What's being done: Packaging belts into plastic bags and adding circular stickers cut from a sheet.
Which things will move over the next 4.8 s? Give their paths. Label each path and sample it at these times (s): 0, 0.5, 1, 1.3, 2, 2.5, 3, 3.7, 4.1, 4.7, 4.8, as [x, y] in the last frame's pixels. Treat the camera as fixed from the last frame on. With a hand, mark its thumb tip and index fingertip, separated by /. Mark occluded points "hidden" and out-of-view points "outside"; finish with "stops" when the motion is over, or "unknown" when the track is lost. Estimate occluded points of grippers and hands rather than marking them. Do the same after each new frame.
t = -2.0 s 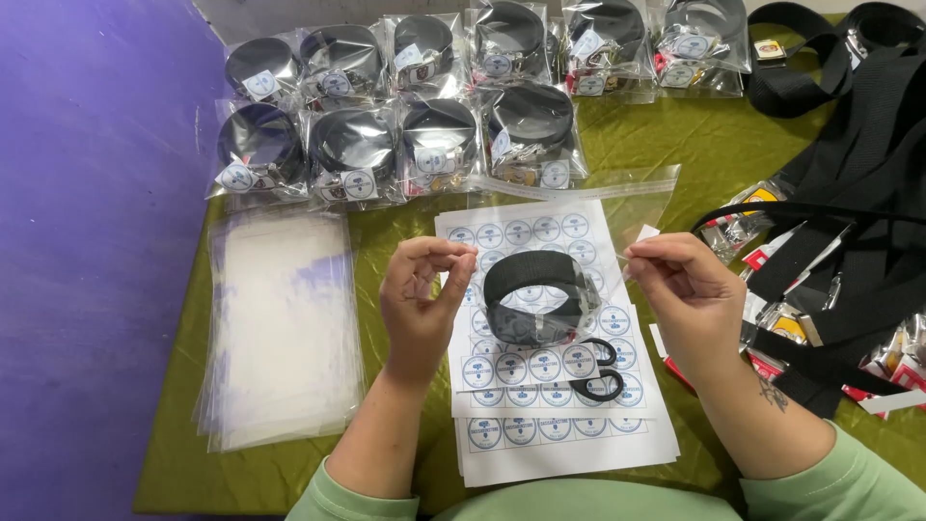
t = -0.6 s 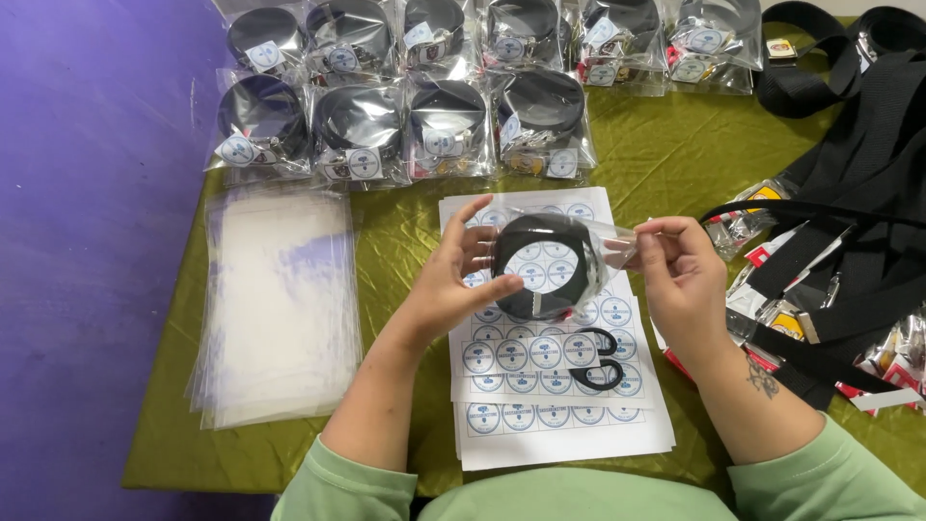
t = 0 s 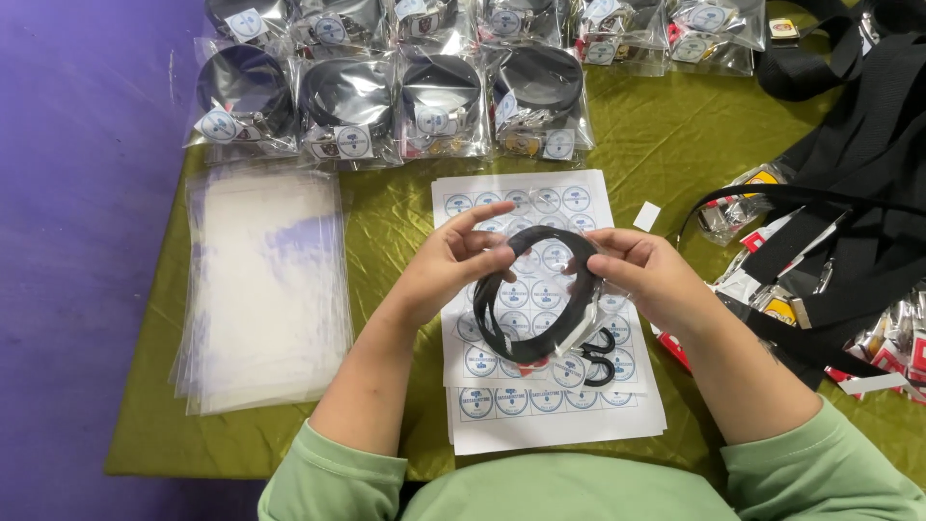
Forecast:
coiled black belt in clear bag with red tag: [537, 295] [543, 238] [537, 243] [534, 243] [628, 161] [658, 106] [642, 116] [632, 113] [622, 113] [641, 122] [641, 122]
left hand: [508, 257]/[510, 206] [473, 213]/[494, 211] [479, 216]/[502, 218] [475, 214]/[501, 219] [462, 211]/[490, 193] [448, 202]/[479, 193] [450, 207]/[474, 198] [458, 210]/[479, 197] [462, 214]/[480, 198] [522, 275]/[509, 227] [519, 271]/[510, 227]
right hand: [587, 260]/[572, 247] [602, 227]/[575, 231] [589, 237]/[558, 240] [599, 232]/[574, 233] [683, 176]/[688, 180] [698, 100]/[693, 111] [677, 100]/[684, 110] [652, 87]/[685, 52] [623, 109]/[642, 81] [796, 160]/[798, 119] [748, 212]/[745, 182]

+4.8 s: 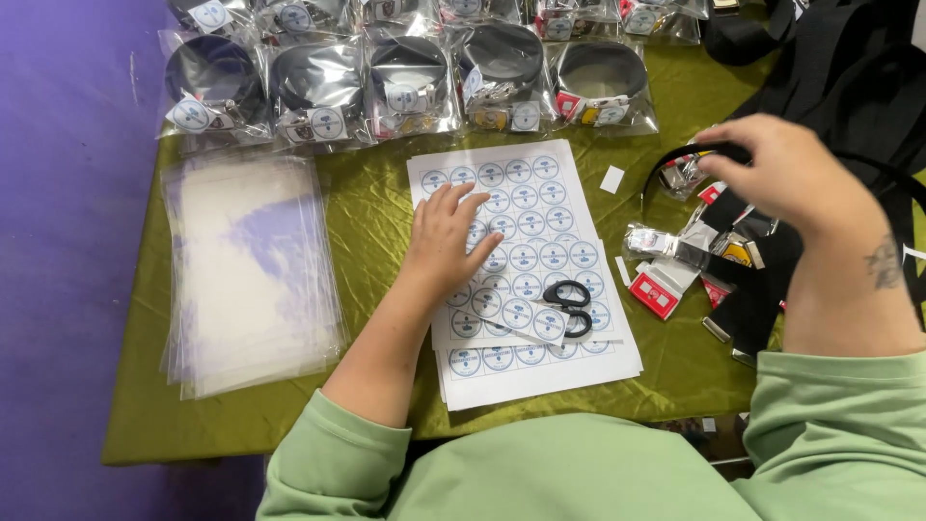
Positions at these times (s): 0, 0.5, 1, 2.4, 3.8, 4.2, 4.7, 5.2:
black belt with silver buckle: [741, 271] [812, 202] [623, 221] [696, 209] [719, 222] [723, 224] [724, 228] [682, 244]
left hand: [499, 237]/[486, 197] [508, 229]/[504, 204] [433, 170]/[429, 166] [475, 218]/[485, 217] [497, 223]/[523, 243] [525, 241]/[532, 260] [519, 235]/[536, 251] [460, 190]/[458, 194]
right hand: [703, 163]/[699, 137] [642, 226]/[665, 196] [545, 226]/[545, 213] [542, 239]/[567, 174] [554, 232]/[539, 221] [551, 237]/[546, 240] [554, 225]/[548, 241] [545, 251]/[538, 239]

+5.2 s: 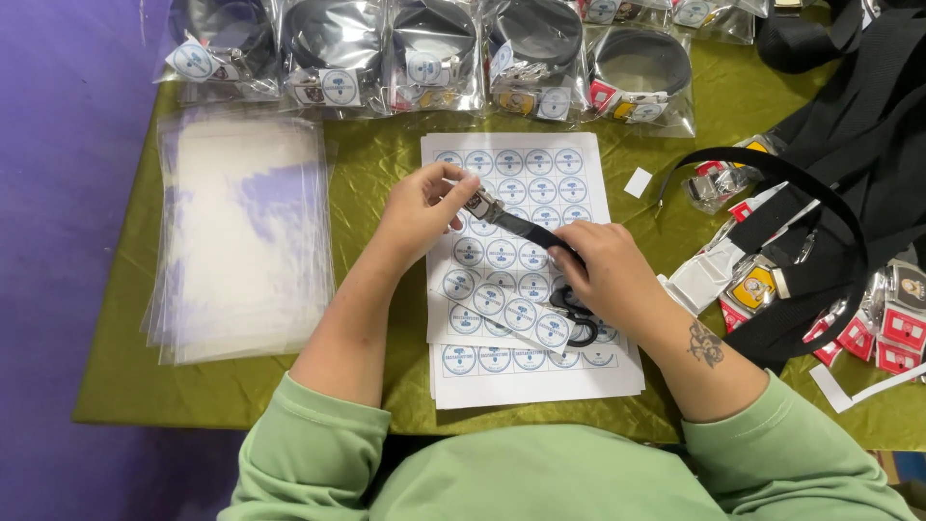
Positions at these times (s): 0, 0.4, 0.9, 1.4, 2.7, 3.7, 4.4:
black belt with silver buckle: [709, 268] [704, 264] [703, 264] [621, 254] [591, 254] [553, 247] [531, 241]
left hand: [474, 179]/[471, 182] [464, 173]/[470, 194] [544, 251]/[552, 232] [466, 171]/[445, 217] [508, 231]/[502, 233] [531, 246]/[535, 212] [471, 208]/[455, 187]
right hand: [556, 254]/[551, 240] [554, 253]/[553, 246] [544, 255]/[555, 258] [543, 270]/[543, 265] [598, 281]/[592, 263] [593, 241]/[588, 249] [557, 254]/[568, 236]

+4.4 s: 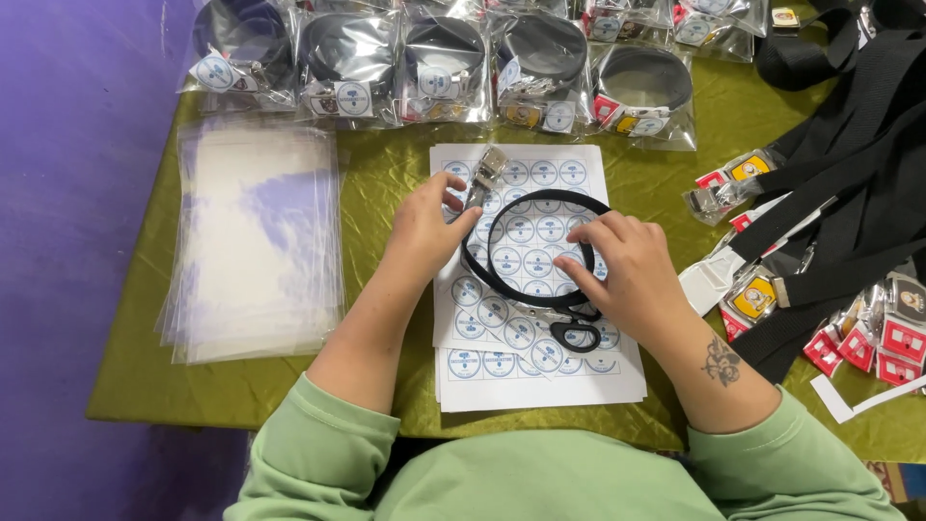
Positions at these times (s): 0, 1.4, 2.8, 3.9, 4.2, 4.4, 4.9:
black belt with silver buckle: [535, 246] [547, 220] [544, 224] [563, 232] [563, 232] [563, 231] [544, 243]
left hand: [477, 214]/[462, 193] [443, 209]/[452, 173] [486, 208]/[475, 188] [515, 242]/[516, 202] [513, 238]/[522, 198] [505, 238]/[523, 190] [476, 221]/[495, 178]
right hand: [561, 259]/[572, 242] [608, 241]/[609, 199] [581, 263]/[570, 260] [539, 265]/[534, 237] [526, 280]/[528, 233] [527, 278]/[517, 242] [520, 294]/[517, 279]

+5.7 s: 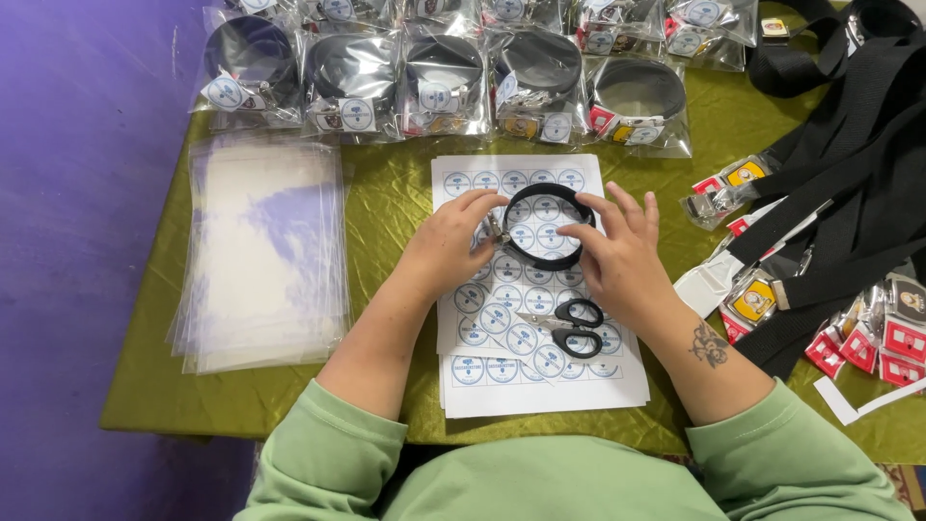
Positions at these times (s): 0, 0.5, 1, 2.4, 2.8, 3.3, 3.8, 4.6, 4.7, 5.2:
clear plastic bag: [265, 249] [265, 249] [265, 249] [265, 249] [265, 249] [267, 252] [346, 229] [392, 258] [392, 252] [389, 271]
left hand: [487, 241]/[507, 200] [493, 255]/[514, 205] [489, 231]/[499, 202] [511, 257]/[507, 208] [389, 211]/[349, 162] [344, 269]/[304, 239] [344, 310]/[361, 289] [415, 309]/[421, 298] [407, 299]/[407, 297] [423, 323]/[430, 304]
right hand: [585, 250]/[562, 236] [580, 253]/[560, 248] [551, 265]/[546, 243] [554, 272]/[559, 214] [559, 270]/[562, 218] [527, 366]/[518, 317] [563, 284]/[562, 229] [565, 260]/[573, 248] [563, 258]/[572, 247] [559, 256]/[565, 240]

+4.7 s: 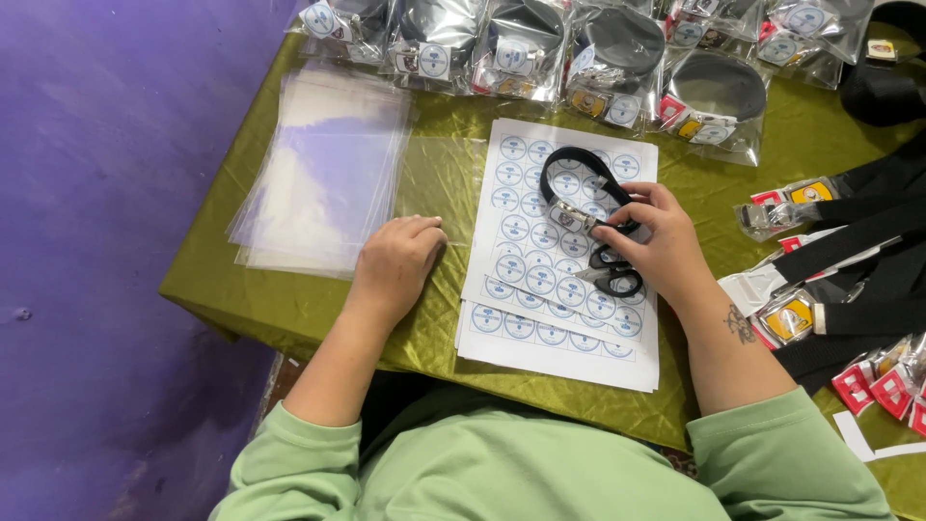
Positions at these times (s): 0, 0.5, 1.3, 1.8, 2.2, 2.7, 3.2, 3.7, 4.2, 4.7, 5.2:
black belt with silver buckle: [589, 192] [587, 189] [583, 188] [596, 176] [576, 189] [557, 212] [552, 217] [551, 202] [576, 179] [559, 193] [547, 183]
clear plastic bag: [438, 188] [434, 198] [426, 178] [446, 157] [437, 160] [437, 166] [460, 171] [475, 167] [527, 150] [533, 164] [529, 171]
left hand: [441, 243]/[441, 242] [452, 264]/[462, 246] [452, 207]/[447, 206] [487, 196]/[483, 194] [480, 205]/[493, 181] [493, 213]/[502, 188] [518, 214]/[540, 199] [560, 245]/[588, 231] [578, 253]/[608, 234] [453, 168]/[497, 141] [482, 162]/[508, 154]
right hand: [599, 233]/[610, 224] [595, 230]/[604, 215] [591, 225]/[592, 204] [614, 206]/[616, 196] [599, 220]/[599, 210] [583, 237]/[583, 227] [573, 238]/[570, 227] [573, 235]/[575, 227] [597, 223]/[598, 209] [580, 234]/[585, 218] [563, 242]/[582, 196]

